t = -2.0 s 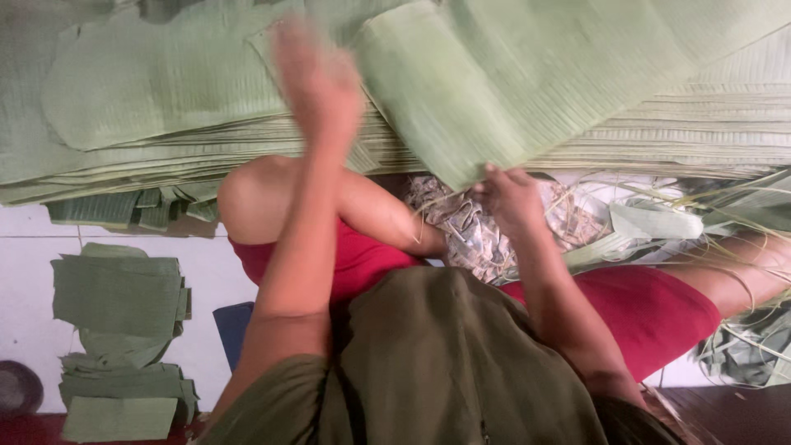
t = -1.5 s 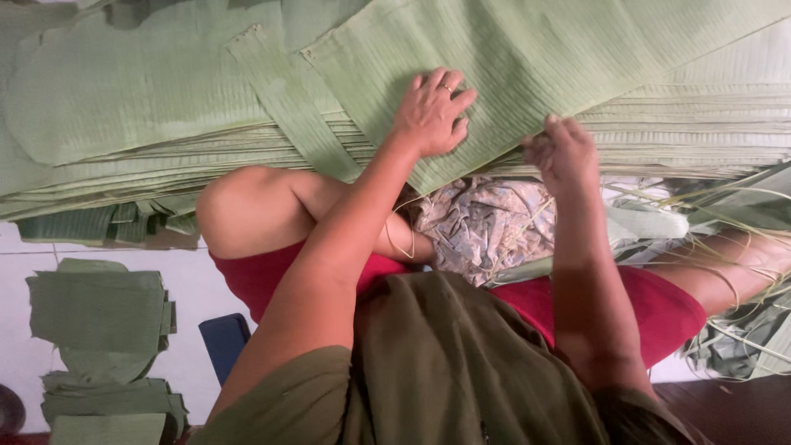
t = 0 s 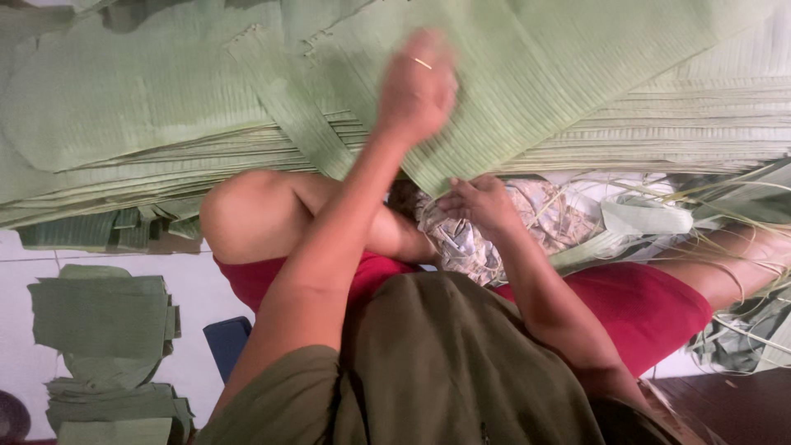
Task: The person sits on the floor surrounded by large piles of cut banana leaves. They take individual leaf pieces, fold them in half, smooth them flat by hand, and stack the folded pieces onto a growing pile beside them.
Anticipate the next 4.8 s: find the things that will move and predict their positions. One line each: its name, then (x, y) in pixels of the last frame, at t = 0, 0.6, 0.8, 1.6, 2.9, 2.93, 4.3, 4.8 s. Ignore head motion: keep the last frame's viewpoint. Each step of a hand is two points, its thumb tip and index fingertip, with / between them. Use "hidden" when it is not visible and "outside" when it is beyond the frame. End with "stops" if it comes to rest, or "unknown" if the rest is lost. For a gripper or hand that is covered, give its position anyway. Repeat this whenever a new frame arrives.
long banana leaf: (519, 74) (553, 70) (591, 71) (543, 98) (612, 100) (620, 111) (522, 80) (734, 148)
left hand: (438, 83)/(444, 61) (471, 121)/(479, 90) (476, 123)/(472, 81) (408, 53)/(399, 21) (473, 123)/(470, 86) (472, 124)/(471, 86) (477, 126)/(484, 90) (487, 130)/(485, 92)
right hand: (457, 180)/(452, 192) (551, 128)/(545, 131) (566, 150)/(559, 147) (512, 202)/(506, 210) (651, 200)/(647, 199) (668, 204)/(661, 200) (544, 139)/(536, 140) (735, 233)/(716, 227)

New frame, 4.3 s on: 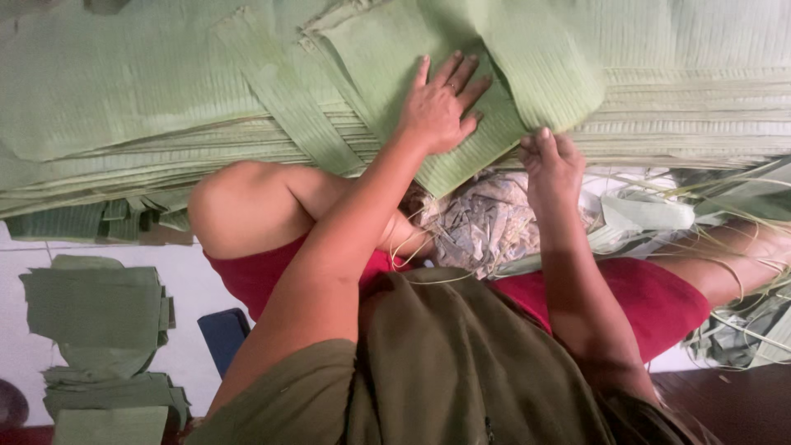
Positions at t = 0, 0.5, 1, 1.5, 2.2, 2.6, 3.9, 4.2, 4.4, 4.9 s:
long banana leaf: (525, 68) (746, 146) (487, 92) (480, 80) outside outside hidden hidden hidden hidden
stack of banana leaf pieces: (395, 87) (395, 87) (395, 87) (395, 87) (395, 87) (395, 87) (432, 122) (456, 131) (483, 90) (461, 92)
left hand: (477, 116)/(485, 78) (487, 120)/(486, 80) (451, 76)/(462, 72) (431, 91)/(446, 70) (412, 105)/(407, 78) (419, 111)/(410, 89) (407, 113)/(390, 131) (416, 139)/(420, 121) (415, 123)/(413, 105) (415, 112)/(411, 101)
right hand: (547, 130)/(539, 131) (742, 232)/(722, 226) (496, 202)/(488, 197) (563, 166)/(543, 147) (571, 38)/(565, 32) outside (496, 136)/(493, 129) (480, 164)/(486, 143) (498, 143)/(504, 128) (488, 142)/(494, 131)

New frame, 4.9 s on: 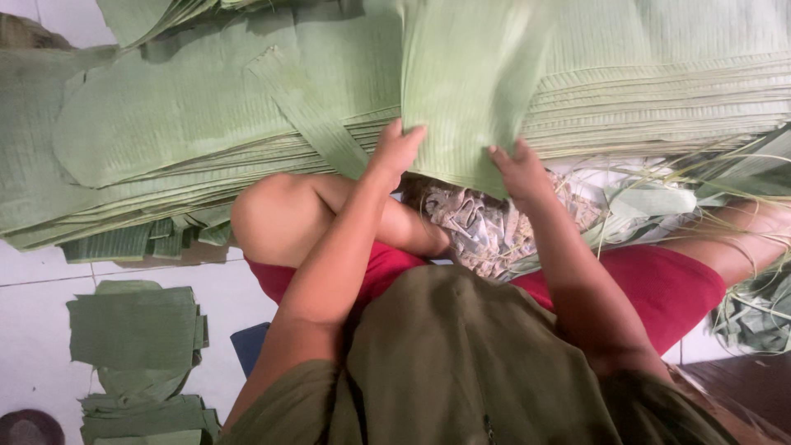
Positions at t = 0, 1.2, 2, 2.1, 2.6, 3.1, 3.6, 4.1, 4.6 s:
narrow banana leaf strip: (311, 111) (311, 111) (311, 111) (311, 111) (332, 132) outside outside hidden hidden
stack of banana leaf pieces: (470, 93) outside outside stops
large pale banana leaf: (358, 68) (358, 68) (358, 68) (358, 68) (358, 68) (358, 68) (358, 68) (542, 25) (576, 67)
left hand: (426, 125)/(422, 117) outside outside (288, 15)/outside (409, 94)/(410, 73) (428, 112)/(425, 97) (431, 114)/(432, 104) (472, 150)/(488, 115) (478, 158)/(489, 108)
right hand: (495, 146)/(499, 137) (505, 178)/(507, 193) (449, 139)/(458, 107) (386, 171)/(397, 128) (458, 153)/(450, 139) outside outside (552, 115)/(549, 123) (736, 124)/(755, 126)

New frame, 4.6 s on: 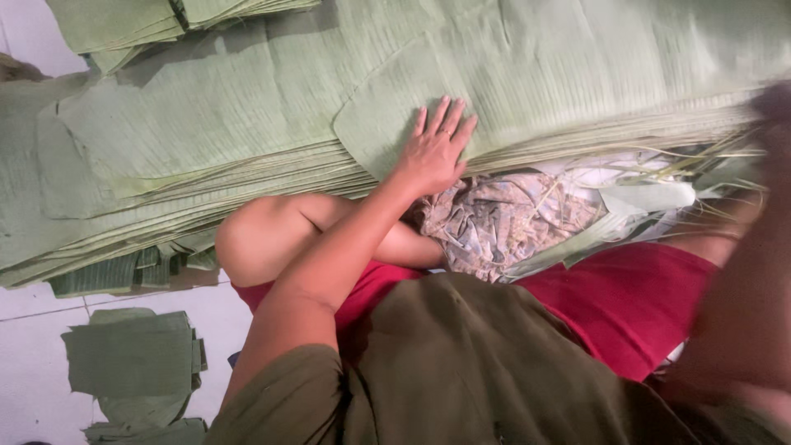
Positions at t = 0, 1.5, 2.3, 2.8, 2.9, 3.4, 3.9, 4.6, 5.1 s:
large pale banana leaf: (556, 74) (532, 88) (523, 92) (619, 90) (622, 100) (514, 108) (495, 118) (583, 79) (515, 107)
left hand: (466, 164)/(474, 113) (474, 113)/(477, 75) (478, 140)/(495, 120) (482, 140)/(495, 112) (480, 149)/(484, 92) (449, 76)/(437, 49) (462, 115)/(463, 83) (484, 136)/(498, 108) (425, 47)/(418, 36)
right hand: (728, 116)/(748, 116) (441, 216)/(437, 229) (538, 146)/(530, 150) (667, 181)/(656, 177) (686, 200)/(664, 208) (455, 222)/(449, 219) (623, 246)/(627, 255) (620, 146)/(613, 150) (495, 222)/(487, 224)

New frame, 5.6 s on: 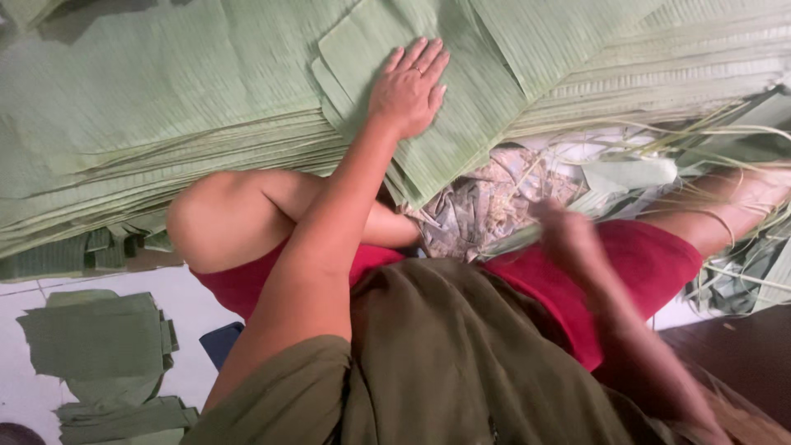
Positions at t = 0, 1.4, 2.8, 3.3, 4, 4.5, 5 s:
large pale banana leaf: (482, 74) (506, 75) (584, 57) (464, 79) (458, 82) (483, 70) (528, 103)
thin banana leaf strip: hidden (380, 186) (468, 227) stops
left hand: (441, 87)/(443, 51) (416, 17)/(404, 1) (466, 102)/(468, 49) (439, 64)/(435, 27) (442, 91)/(455, 64) (455, 106)/(467, 87) (440, 50)/(436, 9)
right hand: (545, 220)/(538, 213) (444, 214)/(444, 232) (579, 163)/(580, 166) (446, 205)/(441, 206) (571, 152)/(565, 146) (517, 112)/(515, 122) (535, 211)/(528, 219)

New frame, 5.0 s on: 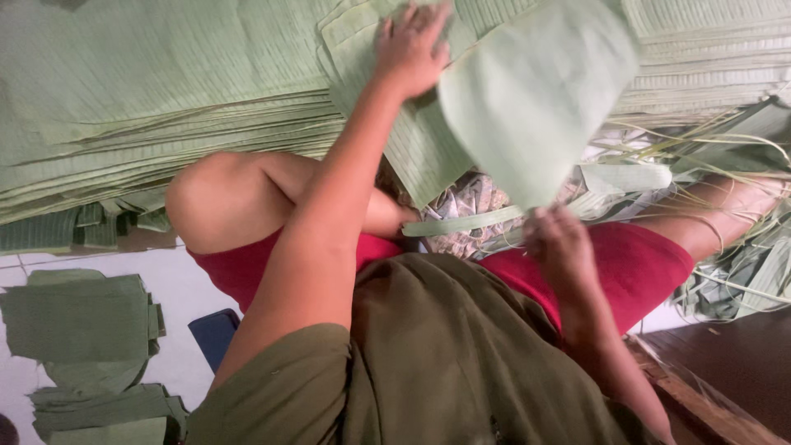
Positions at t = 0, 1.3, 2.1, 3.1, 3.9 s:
large pale banana leaf: (538, 99) (491, 77) (477, 108) (593, 29) (643, 11)
stack of pale banana leaf pieces: (402, 105) (402, 105) (402, 105) (402, 105) (443, 112)
left hand: (450, 45)/(449, 3) (471, 104)/(481, 88) (471, 93)/(464, 45) (388, 152)/(364, 157) (405, 128)/(407, 128)
right hand: (537, 209)/(530, 216) (516, 99)/(524, 105) (524, 179)/(516, 181) (603, 39)/(616, 14) (480, 121)/(486, 113)

